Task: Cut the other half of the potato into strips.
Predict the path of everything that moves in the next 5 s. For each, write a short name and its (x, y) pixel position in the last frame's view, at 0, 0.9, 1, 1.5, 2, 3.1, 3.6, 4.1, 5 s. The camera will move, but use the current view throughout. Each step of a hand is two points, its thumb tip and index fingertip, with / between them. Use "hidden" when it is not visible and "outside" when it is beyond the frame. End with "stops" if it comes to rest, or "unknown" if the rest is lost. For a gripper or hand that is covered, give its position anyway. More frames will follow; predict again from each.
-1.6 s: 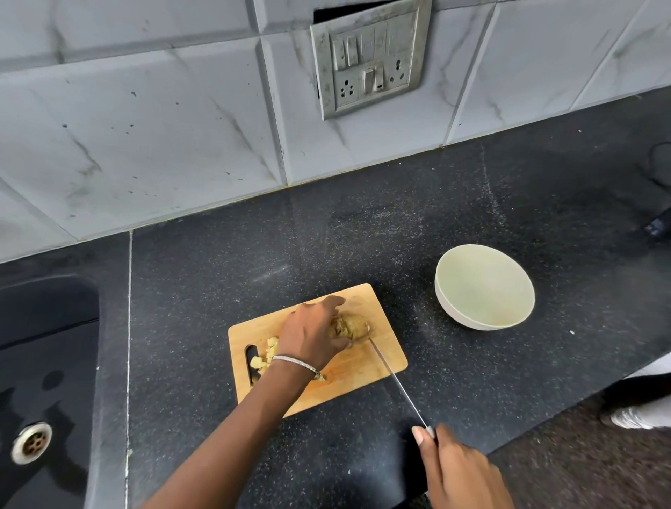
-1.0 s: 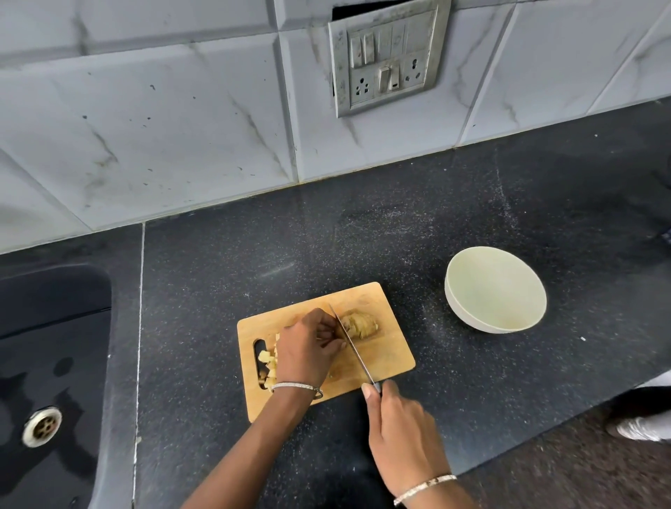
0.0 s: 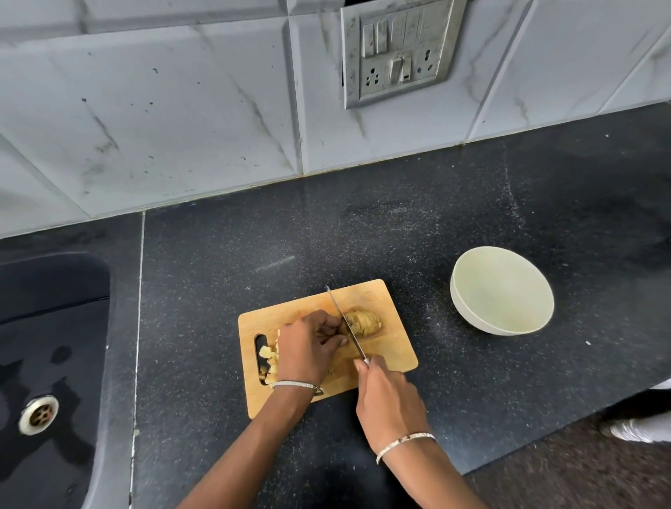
steel knife with black handle: (354, 338) (359, 353) (359, 354) (362, 359) (375, 381) (364, 363) (358, 357) stops
left hand: (348, 340)/(344, 326) (346, 337)/(341, 322) (348, 338)/(341, 323) (361, 334)/(342, 313) (362, 327)/(348, 311) (347, 342)/(342, 329) (344, 339)/(343, 328) (344, 336)/(341, 327) (341, 335)/(338, 325)
right hand: (359, 356)/(365, 364) (362, 373)/(370, 378) (362, 375)/(370, 380) (363, 372)/(370, 373) (384, 408)/(393, 425) (369, 384)/(376, 389) (363, 376)/(371, 378) stops

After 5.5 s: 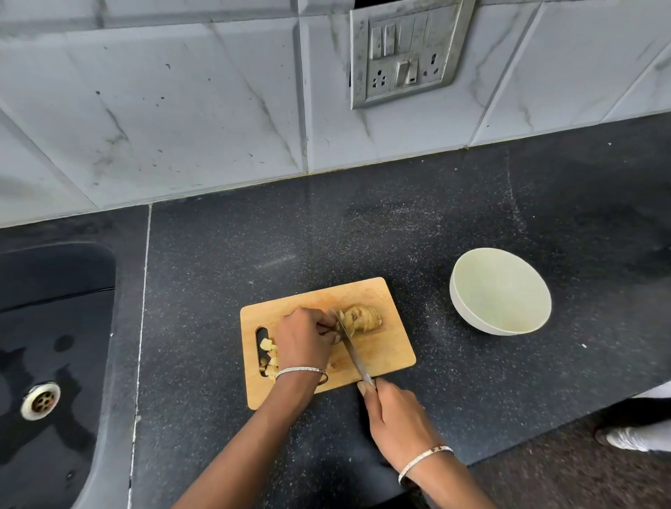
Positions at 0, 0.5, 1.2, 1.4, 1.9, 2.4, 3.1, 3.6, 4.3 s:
steel knife with black handle: (356, 360) (361, 366) (350, 354) (345, 351) (357, 360) (348, 363) (401, 363) (385, 359) (365, 358)
potato slice: (337, 321) (329, 325) (327, 332) (327, 333) (328, 330) hidden hidden hidden hidden
left hand: (337, 336)/(336, 324) (327, 324)/(330, 317) (321, 326)/(325, 324) (316, 328)/(322, 330) (317, 329)/(318, 325) (315, 307)/(323, 299) (356, 331)/(346, 316) (345, 329)/(334, 314) (344, 326)/(333, 313)
right hand: (362, 379)/(367, 402) (371, 388)/(375, 419) (361, 374)/(365, 396) (353, 368)/(355, 387) (366, 382)/(373, 390) (357, 388)/(366, 403) (419, 399)/(438, 431) (399, 387)/(413, 415) (375, 385)/(385, 409)

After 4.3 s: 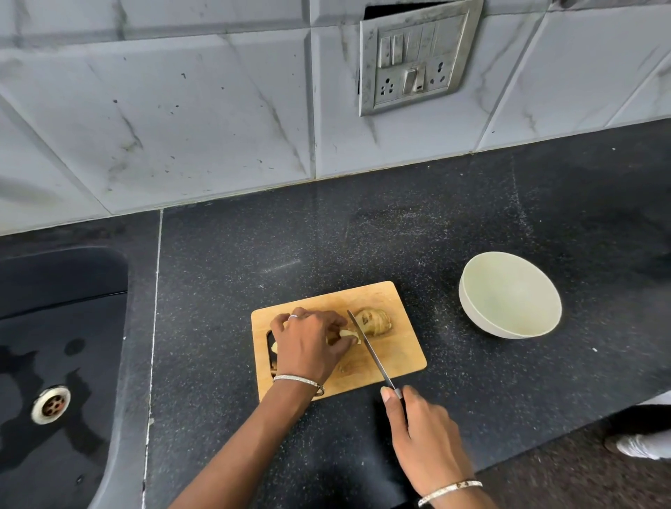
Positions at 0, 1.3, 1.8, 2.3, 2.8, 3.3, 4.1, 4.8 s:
steel knife with black handle: (377, 361) (381, 371) (373, 364) (365, 358) (372, 367) (362, 362) (371, 372) (357, 366)
left hand: (356, 329)/(344, 316) (356, 339)/(346, 321) (353, 339)/(344, 319) (351, 335)/(346, 323) (353, 343)/(340, 321) (345, 336)/(338, 327) (345, 338)/(335, 322) (336, 338)/(333, 330)
right hand: (388, 388)/(397, 412) (391, 395)/(398, 417) (383, 390)/(392, 414) (371, 376)/(375, 393) (385, 392)/(390, 414) (374, 387)/(379, 409) (385, 398)/(393, 419) (364, 387)/(373, 404)

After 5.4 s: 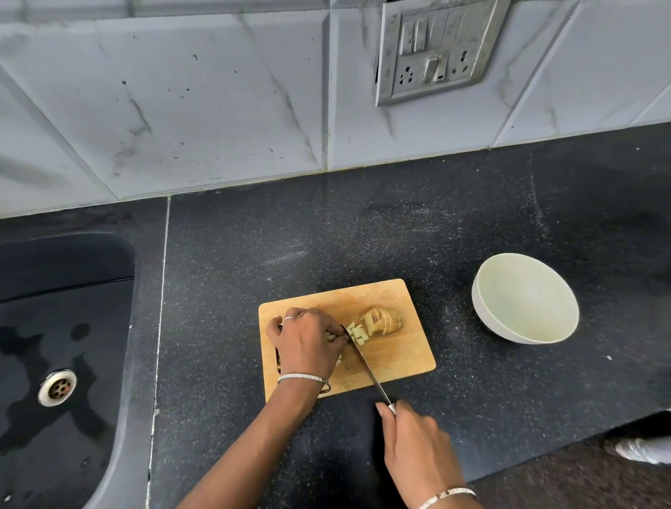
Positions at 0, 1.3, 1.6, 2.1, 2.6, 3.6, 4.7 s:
steel knife with black handle: (373, 378) (373, 371) (388, 377) (420, 348) (413, 346) (388, 349) (382, 355)
potato slice: (355, 334) (342, 344) (342, 345) hidden hidden hidden hidden
potato slice: hidden (369, 323) (369, 323) (368, 320) (367, 320) (354, 327) (356, 325)
left hand: (339, 332)/(343, 327) (329, 335)/(355, 327) (334, 329)/(337, 324) (381, 329)/(372, 307) (378, 330)/(370, 312) (362, 339)/(356, 315) (363, 330)/(356, 314)
right hand: (380, 397)/(390, 420) (384, 391)/(398, 404) (415, 399)/(442, 416) (441, 388)/(438, 420) (429, 379)/(424, 410) (404, 380)/(401, 405) (389, 379)/(392, 396)

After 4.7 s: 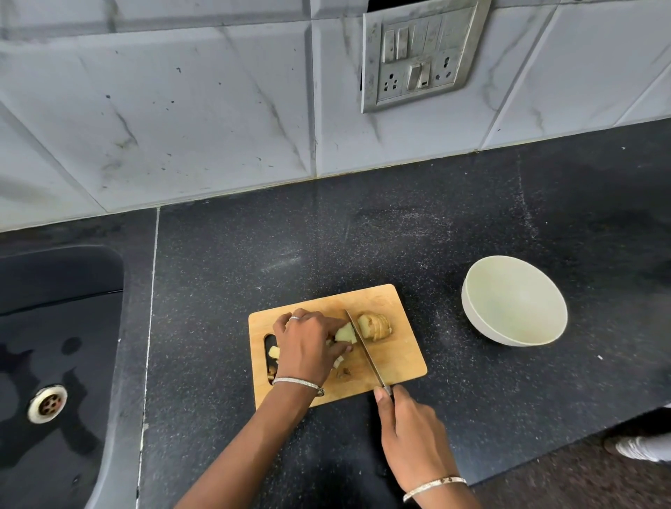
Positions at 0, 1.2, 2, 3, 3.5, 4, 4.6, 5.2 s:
steel knife with black handle: (372, 362) (375, 372) (358, 359) (354, 364) (375, 365) (357, 362) (362, 365) (364, 360)
potato slice: (346, 333) (343, 333) (345, 333) (344, 331) (344, 333) (334, 339) (329, 344) hidden
left hand: (353, 338)/(346, 322) (353, 336)/(342, 320) (343, 336)/(338, 323) (336, 337)/(334, 330) (331, 331)/(331, 321) (308, 319)/(315, 316) (313, 306)/(322, 300) (337, 333)/(335, 310)
right hand: (379, 387)/(383, 404) (388, 397)/(393, 418) (365, 381)/(369, 385) (362, 383)/(370, 383) (387, 392)/(392, 411) (364, 393)/(368, 407) (374, 394)/(379, 406) (374, 393)/(371, 431)

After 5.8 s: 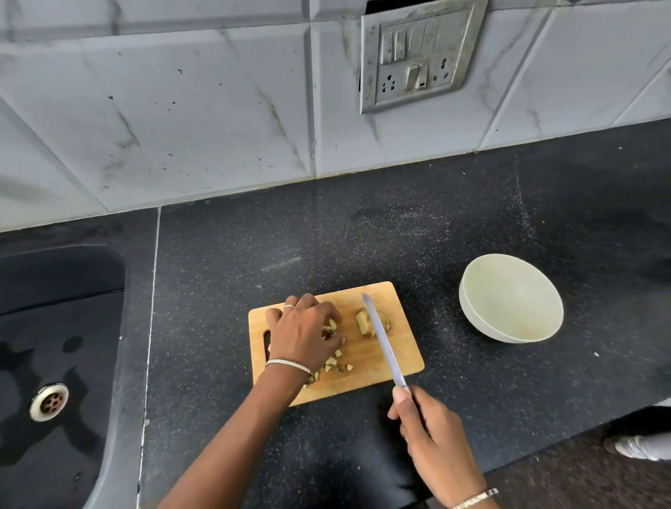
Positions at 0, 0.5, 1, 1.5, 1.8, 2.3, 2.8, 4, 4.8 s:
steel knife with black handle: (389, 354) (407, 353) (392, 366) (393, 366) (371, 369) (387, 386) (418, 370) (369, 357) (374, 360)
potato slice: (363, 322) (363, 322) (363, 322) (363, 322) (363, 322) (363, 322) (363, 322) (351, 327) (350, 328)
left hand: (347, 331)/(338, 317) (373, 332)/(362, 303) (346, 344)/(344, 335) (341, 326)/(341, 330) (310, 307)/(327, 310) (368, 318)/(364, 298) (374, 331)/(364, 309) (354, 329)/(345, 311) (352, 334)/(343, 311)
right hand: (400, 390)/(394, 421) (417, 390)/(410, 417) (404, 408)/(406, 431) (403, 406)/(406, 429) (382, 398)/(394, 416) (397, 419)/(412, 432) (428, 417)/(438, 426) (376, 376)/(378, 386) (386, 387)/(389, 409)

